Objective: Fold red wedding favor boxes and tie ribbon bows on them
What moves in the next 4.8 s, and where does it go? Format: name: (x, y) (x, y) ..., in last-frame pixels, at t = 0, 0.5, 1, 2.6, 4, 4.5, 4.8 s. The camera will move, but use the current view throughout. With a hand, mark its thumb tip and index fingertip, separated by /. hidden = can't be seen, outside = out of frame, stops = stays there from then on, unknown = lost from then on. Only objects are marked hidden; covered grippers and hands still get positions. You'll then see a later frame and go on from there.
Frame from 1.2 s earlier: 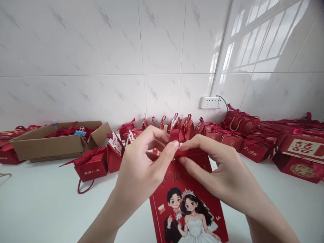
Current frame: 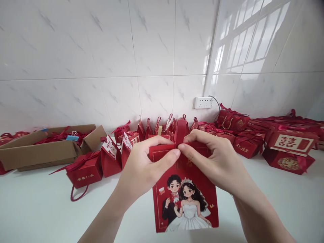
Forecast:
red favor box with bride and groom picture: (184, 188) (182, 186) (189, 189) (188, 151) (171, 129) (169, 147) (173, 128)
left hand: (179, 149)/(176, 151) (183, 153)/(187, 150) (184, 153)/(189, 152) (183, 173)/(166, 118) (155, 126)/(161, 122) unknown
right hand: (180, 144)/(182, 150) (179, 143)/(184, 152) (178, 140)/(179, 147) (186, 121)/(176, 128) (180, 143)/(186, 116) (166, 185)/(175, 122) (187, 137)/(189, 114)

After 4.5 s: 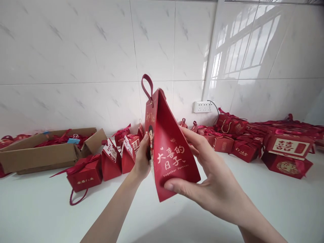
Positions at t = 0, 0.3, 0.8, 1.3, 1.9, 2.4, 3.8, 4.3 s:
red favor box with bride and groom picture: (170, 148) (173, 131) (178, 142) (186, 143) hidden hidden hidden hidden
right hand: (167, 184)/(175, 126) (187, 139)/(188, 118) (195, 119)/(171, 127) (208, 165)/(206, 133) unknown

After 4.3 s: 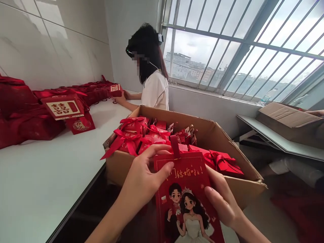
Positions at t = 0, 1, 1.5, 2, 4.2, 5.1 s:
red favor box with bride and groom picture: (186, 201) hidden hidden (210, 158) hidden hidden
left hand: (175, 163)/(171, 152) (187, 191)/(196, 182) (161, 185)/(174, 161) (182, 177)/(185, 161) unknown

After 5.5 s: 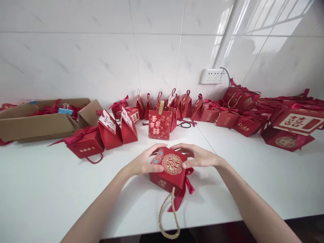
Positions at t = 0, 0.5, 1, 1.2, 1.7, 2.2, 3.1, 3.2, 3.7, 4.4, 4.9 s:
left hand: (162, 163)/(165, 145) (159, 145)/(160, 148) (156, 159)/(145, 171) (158, 176)/(143, 179) (142, 157)/(129, 162) (103, 141)/(98, 153) (158, 167)/(149, 167) (158, 158)/(150, 160) (158, 161)/(147, 166) (154, 164)/(143, 166) (154, 162)/(144, 166)
right hand: (182, 165)/(171, 151) (170, 148)/(178, 151) (190, 159)/(196, 171) (188, 183)/(198, 186) (206, 145)/(214, 151) (227, 131)/(232, 146) (182, 164)/(189, 168) (181, 160)/(189, 168) (183, 154)/(188, 167) (189, 165)/(196, 168) (191, 155)/(193, 162)

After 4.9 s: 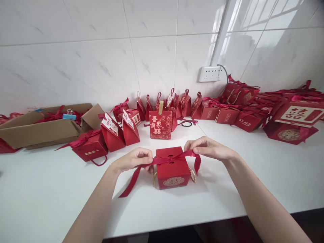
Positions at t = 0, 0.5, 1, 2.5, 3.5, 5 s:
left hand: (156, 160)/(146, 164) (159, 155)/(159, 157) (162, 159)/(161, 161) (169, 157)/(171, 159) (171, 153)/(171, 164) (164, 167)/(157, 171)
right hand: (191, 151)/(194, 158) (167, 152)/(163, 156) (168, 154)/(168, 150) (169, 153)/(171, 156) (175, 162)/(174, 160) (179, 161)/(175, 154)

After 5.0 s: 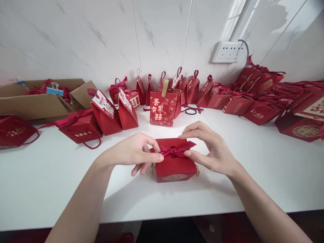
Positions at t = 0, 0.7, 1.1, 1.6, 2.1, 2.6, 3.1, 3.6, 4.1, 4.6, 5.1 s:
right hand: (184, 152)/(179, 143) (191, 133)/(197, 144) (184, 152)/(193, 158) (184, 145)/(196, 157) (184, 144)/(189, 152) (183, 152)/(185, 157) (180, 147)/(182, 151) (183, 147)/(189, 149) (183, 148)/(190, 154) (186, 148)/(190, 149) (184, 159)/(199, 160)

